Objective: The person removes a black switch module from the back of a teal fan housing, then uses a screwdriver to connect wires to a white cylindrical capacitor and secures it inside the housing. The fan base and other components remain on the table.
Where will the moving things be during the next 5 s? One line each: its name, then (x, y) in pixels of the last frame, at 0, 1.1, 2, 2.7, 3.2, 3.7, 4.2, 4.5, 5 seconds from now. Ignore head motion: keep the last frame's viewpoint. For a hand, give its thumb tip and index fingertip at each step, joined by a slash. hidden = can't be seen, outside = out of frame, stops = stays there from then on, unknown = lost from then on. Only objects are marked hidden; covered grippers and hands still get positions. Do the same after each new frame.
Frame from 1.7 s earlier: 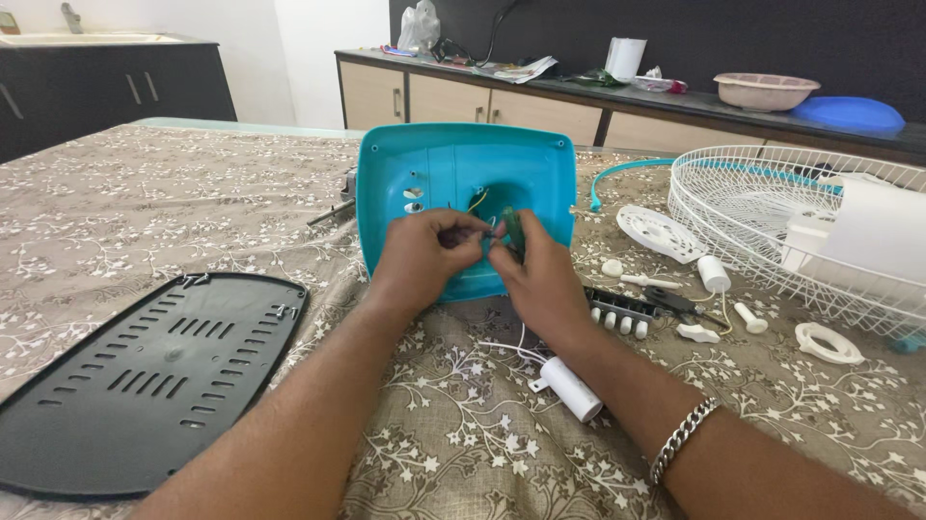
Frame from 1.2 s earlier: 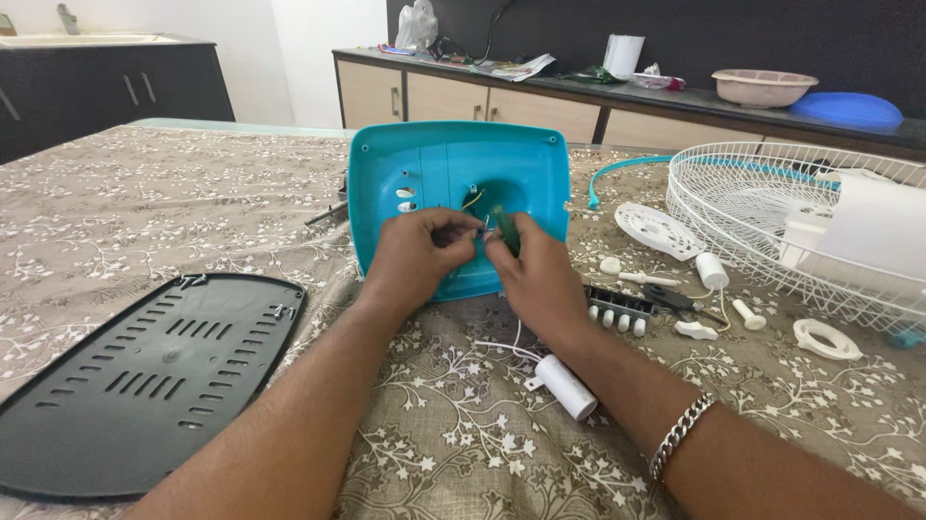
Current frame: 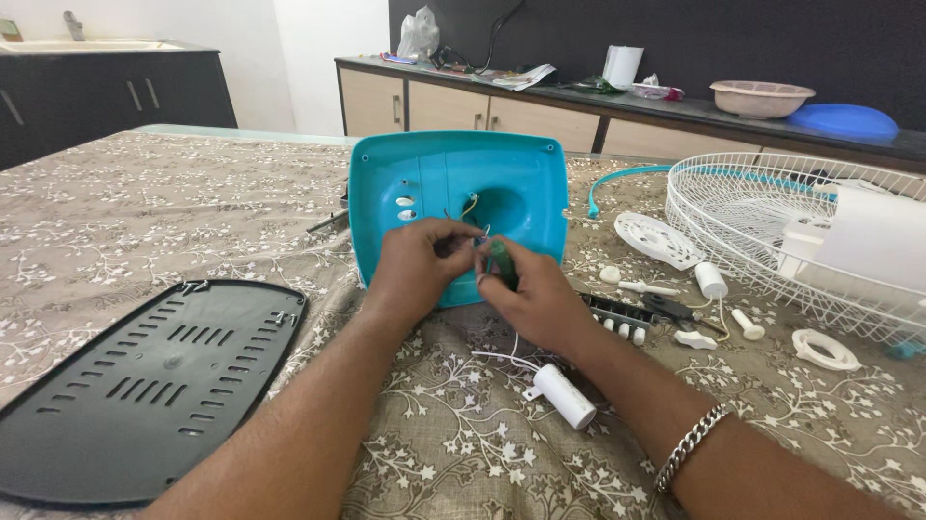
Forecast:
green-handled screwdriver: (501, 260) (526, 271) (539, 243) (531, 248) (542, 245) stops
left hand: (473, 250)/(475, 230) (482, 262)/(472, 227) (488, 246)/(488, 245) (470, 228)/(465, 218) (482, 246)/(483, 225) (483, 239)/(480, 229) (482, 241)/(485, 224) (481, 241)/(483, 224) (476, 232)/(487, 222)
right hand: (481, 278)/(482, 271) (491, 234)/(485, 258) (513, 233)/(513, 222) (500, 245)/(500, 249) (508, 242)/(498, 234) (502, 239)/(503, 234) (496, 238)/(507, 238) (497, 241)/(509, 240) (502, 243)/(500, 240)

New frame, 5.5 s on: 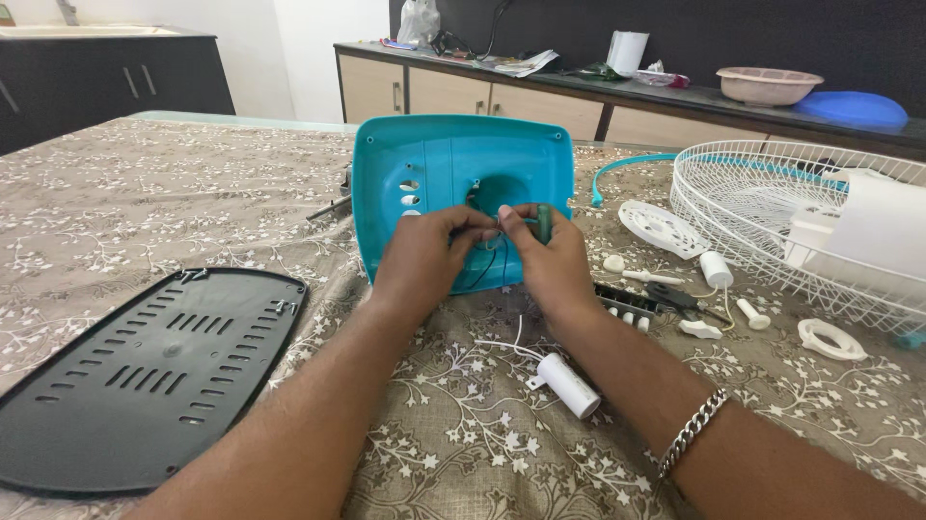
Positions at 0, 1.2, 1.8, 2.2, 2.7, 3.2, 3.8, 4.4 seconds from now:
green-handled screwdriver: (544, 231) (555, 245) (543, 261) (537, 272) (588, 238) (583, 237) (556, 308) hidden
teal fan housing: (463, 202) (475, 201) (462, 202) (450, 203) (446, 201) (445, 206) (458, 195) (458, 195)
bundle of thin coloured wires: (492, 231) (510, 231) (495, 233) (493, 224) (488, 234) (509, 248) (508, 222) (508, 222)
left hand: (484, 232)/(489, 221) (501, 244)/(485, 260) (489, 256)/(491, 219) (483, 236)/(476, 224) (490, 247)/(481, 235) (496, 276)/(494, 254) (522, 346)/(518, 288) (522, 318)/(517, 318)
right hand: (505, 212)/(507, 222) (516, 219)/(533, 228) (513, 215)/(516, 227) (518, 208)/(511, 220) (607, 162)/(585, 178) (557, 213)/(527, 200) (561, 328)/(537, 290) (530, 349)/(539, 325)

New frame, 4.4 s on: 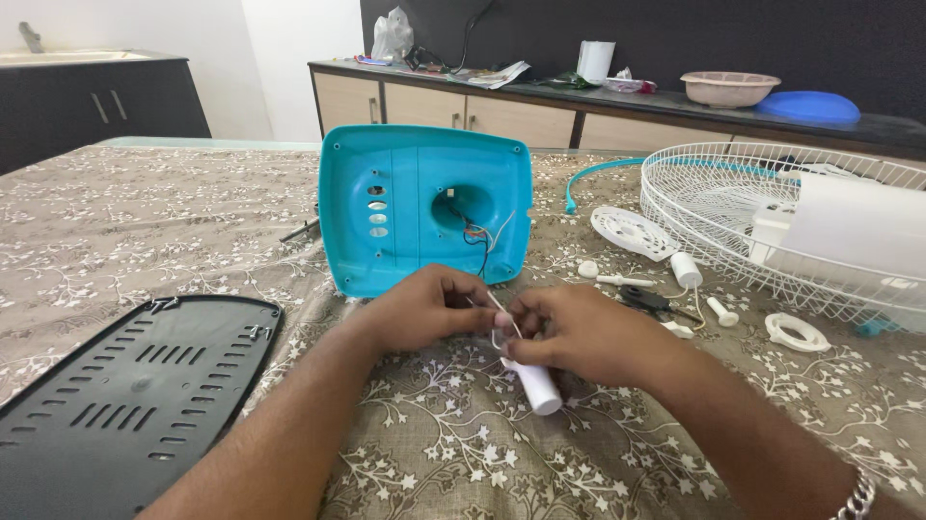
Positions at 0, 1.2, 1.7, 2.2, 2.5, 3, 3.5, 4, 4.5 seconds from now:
green-handled screwdriver: hidden (537, 288) (500, 234) (458, 273) (482, 260) (474, 277) stops
white cylindrical capacitor: (537, 383) (421, 347) (443, 316) (418, 304) (411, 304) (411, 305) stops
left hand: (496, 325)/(493, 326) (467, 308)/(469, 297) (459, 241)/(469, 239) (435, 232)/(447, 222) (432, 233)/(438, 220) (446, 241)/(448, 231) stops
right hand: (504, 357)/(514, 332) (531, 281)/(532, 278) (519, 219)/(487, 223) (456, 254)/(434, 260) (478, 239)/(462, 232) (468, 248)/(450, 271) stops

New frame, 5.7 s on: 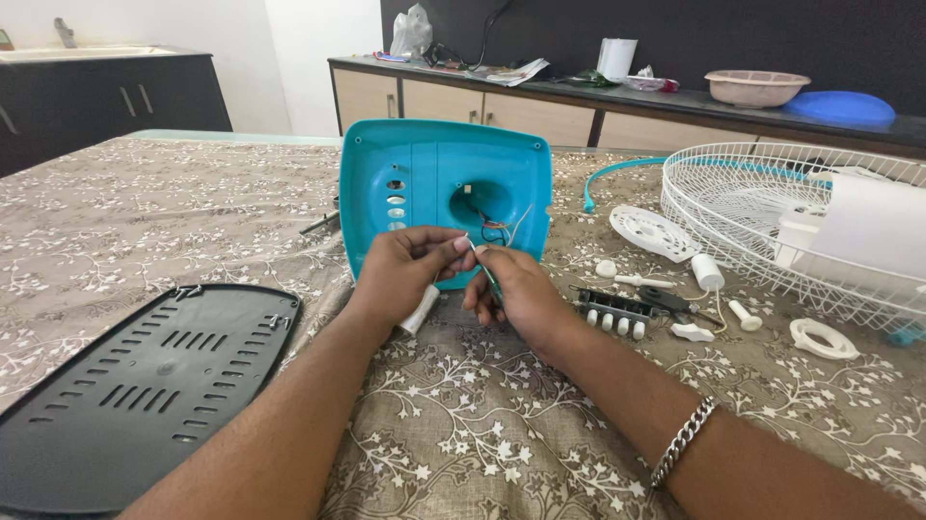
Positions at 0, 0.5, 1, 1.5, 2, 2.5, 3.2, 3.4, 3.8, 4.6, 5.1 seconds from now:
green-handled screwdriver: (491, 280) (491, 277) (495, 276) (494, 275) (496, 276) (493, 277) (494, 276) (494, 280) (494, 282) (496, 258) (498, 259)
white cylindrical capacitor: (420, 309) (420, 310) (423, 312) (422, 313) (421, 310) (419, 313) (420, 312) (420, 313) (422, 316) (445, 293) (465, 306)
left hand: (459, 245)/(466, 240) (459, 246)/(466, 238) (459, 248)/(466, 238) (461, 249)/(469, 236) (458, 246)/(463, 240) (459, 250)/(467, 242) (457, 244)/(467, 244) (458, 246)/(470, 244) (463, 251)/(472, 247) (425, 214)/(439, 211) (459, 241)/(437, 205)
right hand: (484, 250)/(468, 271) (485, 250)/(466, 269) (486, 248)/(465, 265) (487, 248)/(470, 267) (492, 245)/(474, 265) (484, 251)/(466, 272) (487, 251)/(471, 272) (483, 253)/(466, 276) (484, 254)/(469, 278) (475, 245)/(481, 264) (462, 266)/(472, 262)

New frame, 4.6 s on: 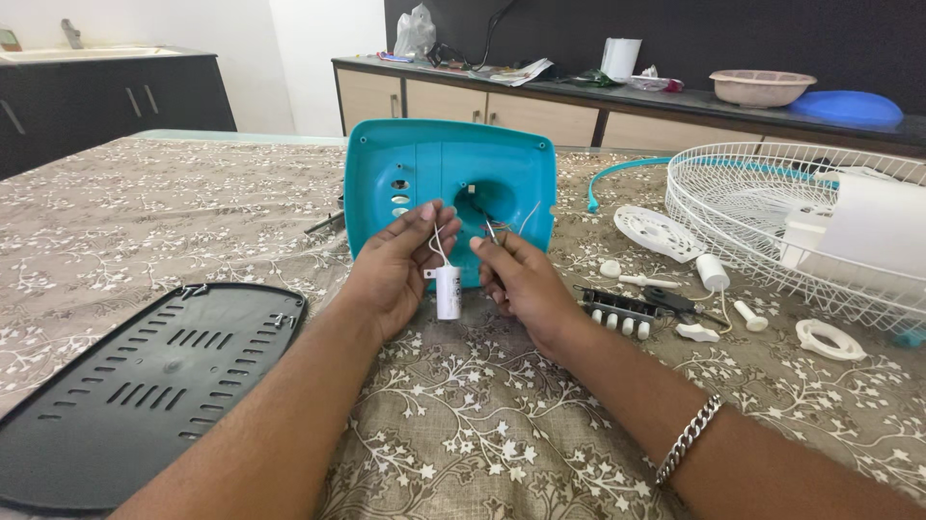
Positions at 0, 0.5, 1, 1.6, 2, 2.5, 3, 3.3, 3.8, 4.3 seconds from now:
green-handled screwdriver: (498, 257) (500, 258) (489, 266) (492, 276) stops
white cylindrical capacitor: (447, 292) (467, 306) (431, 304) (440, 305) stops
left hand: (427, 213)/(440, 210) (460, 240)/(438, 204) (461, 248)/(462, 226) (464, 245)/(468, 240) stops
right hand: (477, 244)/(483, 263) (464, 265)/(473, 261) (475, 254)/(460, 267) (483, 254)/(464, 271) (482, 255)/(465, 272) (483, 256)/(466, 272) (486, 248)/(465, 268) stops

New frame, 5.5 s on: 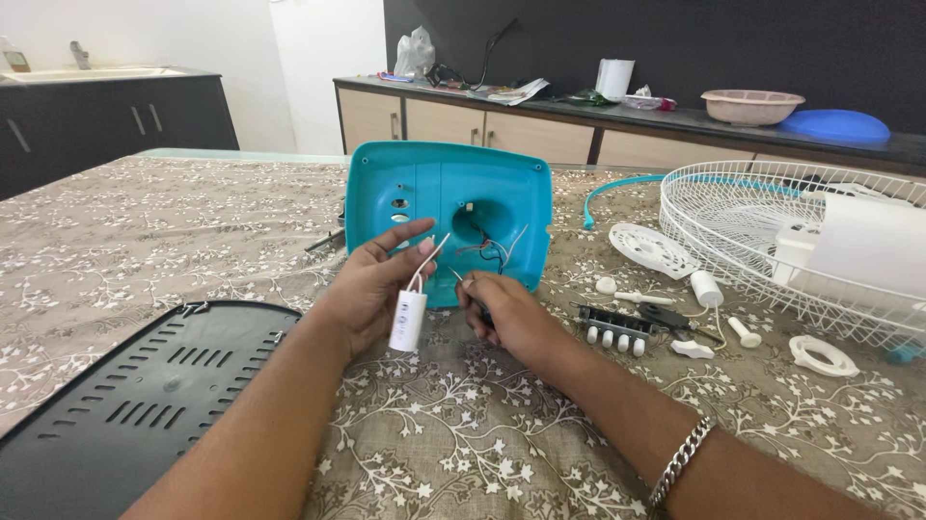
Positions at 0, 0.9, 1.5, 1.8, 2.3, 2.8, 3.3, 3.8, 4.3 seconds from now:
green-handled screwdriver: (480, 308) (483, 309) (481, 305) (481, 305) (480, 304) (510, 289) (506, 293) (508, 288) hidden
white cylindrical capacitor: (408, 321) (422, 336) (428, 335) (431, 337) (430, 335) (430, 337) (455, 319) (485, 291) (487, 305)
left hand: (425, 250)/(433, 230) (452, 278)/(456, 273) (452, 277)/(454, 271) (454, 279)/(455, 275) (453, 277)/(455, 271) (450, 271)/(459, 271) (441, 251)/(438, 250) (423, 227)/(425, 237) (317, 306)/(308, 296)
right hand: (474, 281)/(466, 306) (471, 279)/(468, 309) (473, 280)/(466, 306) (473, 281)/(465, 306) (474, 277)/(467, 305) (494, 293)/(493, 289) (476, 294)/(473, 281) (466, 287)/(481, 272) (456, 299)/(466, 285)

